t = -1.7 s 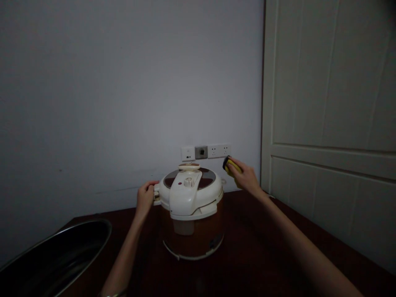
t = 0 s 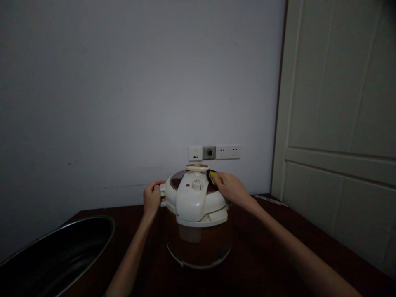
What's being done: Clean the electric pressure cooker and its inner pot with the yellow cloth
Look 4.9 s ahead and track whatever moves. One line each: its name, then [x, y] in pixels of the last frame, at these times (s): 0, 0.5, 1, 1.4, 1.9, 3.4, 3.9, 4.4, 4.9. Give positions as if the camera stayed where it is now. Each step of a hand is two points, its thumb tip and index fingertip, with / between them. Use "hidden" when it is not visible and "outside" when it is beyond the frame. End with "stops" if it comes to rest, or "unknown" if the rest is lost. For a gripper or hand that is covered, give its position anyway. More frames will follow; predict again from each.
yellow cloth with black trim: [214, 177] [218, 171] [205, 200] [223, 173] [209, 183] [222, 191] [211, 193] [220, 173] [219, 177]
right hand: [212, 176]/[213, 184] [217, 170]/[218, 179] [206, 204]/[201, 192] [221, 171]/[224, 180] [210, 181]/[206, 183] [219, 200]/[217, 181] [213, 191]/[208, 179] [220, 173]/[216, 178] [216, 172]/[215, 180]

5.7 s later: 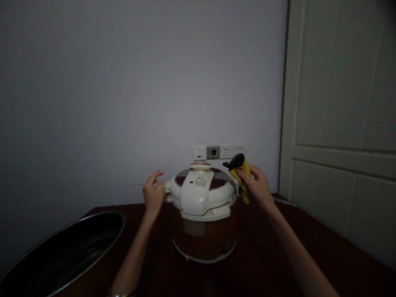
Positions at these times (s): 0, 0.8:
yellow cloth with black trim: [240, 173] [218, 189]
left hand: [160, 181]/[164, 174] [205, 206]/[206, 195]
right hand: [238, 169]/[237, 168] [232, 173]/[226, 173]

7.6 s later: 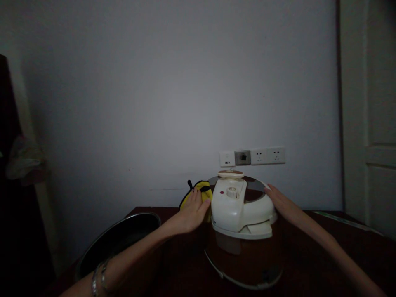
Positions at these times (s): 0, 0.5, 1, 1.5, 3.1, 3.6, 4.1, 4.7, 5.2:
yellow cloth with black trim: [197, 196] [203, 182] [205, 183] [212, 179] [204, 198] [197, 194] [215, 229] [253, 170] [252, 180]
left hand: [207, 202]/[205, 195] [210, 176]/[213, 184] [213, 182]/[216, 186] [227, 173]/[231, 177] [204, 209]/[208, 202] [193, 199]/[196, 192] [209, 224]/[217, 217] [203, 185]/[201, 179] [204, 185]/[204, 182]
right hand: [263, 189]/[260, 184] [264, 189]/[258, 182] [264, 188]/[257, 182] [264, 186]/[257, 181] [263, 187]/[258, 182] [269, 185]/[267, 171] [211, 232]/[205, 183] [255, 174]/[253, 168] [251, 189]/[245, 190]

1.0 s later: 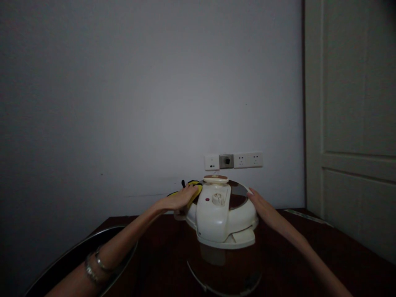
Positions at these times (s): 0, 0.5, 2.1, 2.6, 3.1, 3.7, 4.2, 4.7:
yellow cloth with black trim: [191, 190] [197, 184] [189, 206] [182, 204] [201, 247] [237, 175] [236, 185] [248, 180]
left hand: [198, 189]/[201, 192] [212, 178]/[216, 181] [189, 219]/[193, 210] [177, 210]/[180, 200] [195, 242]/[203, 231] [188, 192]/[186, 185] [189, 192]/[189, 188] [188, 192]/[190, 189]
right hand: [247, 193]/[240, 187] [247, 192]/[240, 185] [246, 192]/[241, 187] [252, 191]/[250, 177] [197, 251]/[191, 193] [239, 179]/[236, 173] [235, 195]/[230, 196] [251, 187]/[241, 186]

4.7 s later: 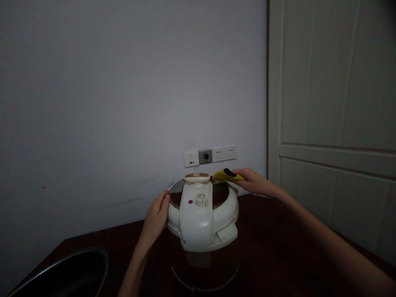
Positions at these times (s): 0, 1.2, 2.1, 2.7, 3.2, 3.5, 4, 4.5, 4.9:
yellow cloth with black trim: [228, 176] [216, 184] [216, 192] [217, 191] [217, 185] [221, 193] [181, 190] [200, 187] [191, 188]
right hand: [230, 183]/[222, 182] [221, 191]/[207, 182] [229, 202]/[203, 197] [232, 203]/[207, 198] [230, 196]/[207, 188] [233, 203]/[214, 200] [181, 193]/[183, 198] [205, 187]/[207, 196] [187, 186]/[190, 193]

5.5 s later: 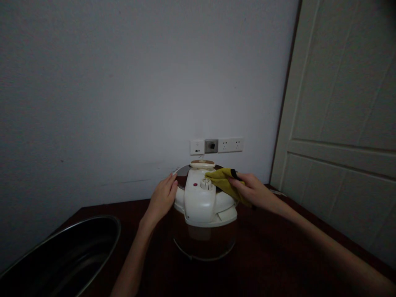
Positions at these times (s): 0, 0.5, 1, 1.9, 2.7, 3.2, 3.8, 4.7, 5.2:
yellow cloth with black trim: [226, 181] [220, 176] [218, 231] [205, 201] [219, 150] [207, 166] [194, 165] [209, 157] [197, 162]
right hand: [228, 179]/[224, 186] [222, 182]/[207, 174] [213, 250]/[193, 235] [189, 214]/[180, 201] [223, 158]/[210, 150] [208, 169]/[199, 165] [192, 171]/[182, 169] [207, 157]/[205, 161] [199, 165]/[190, 163]

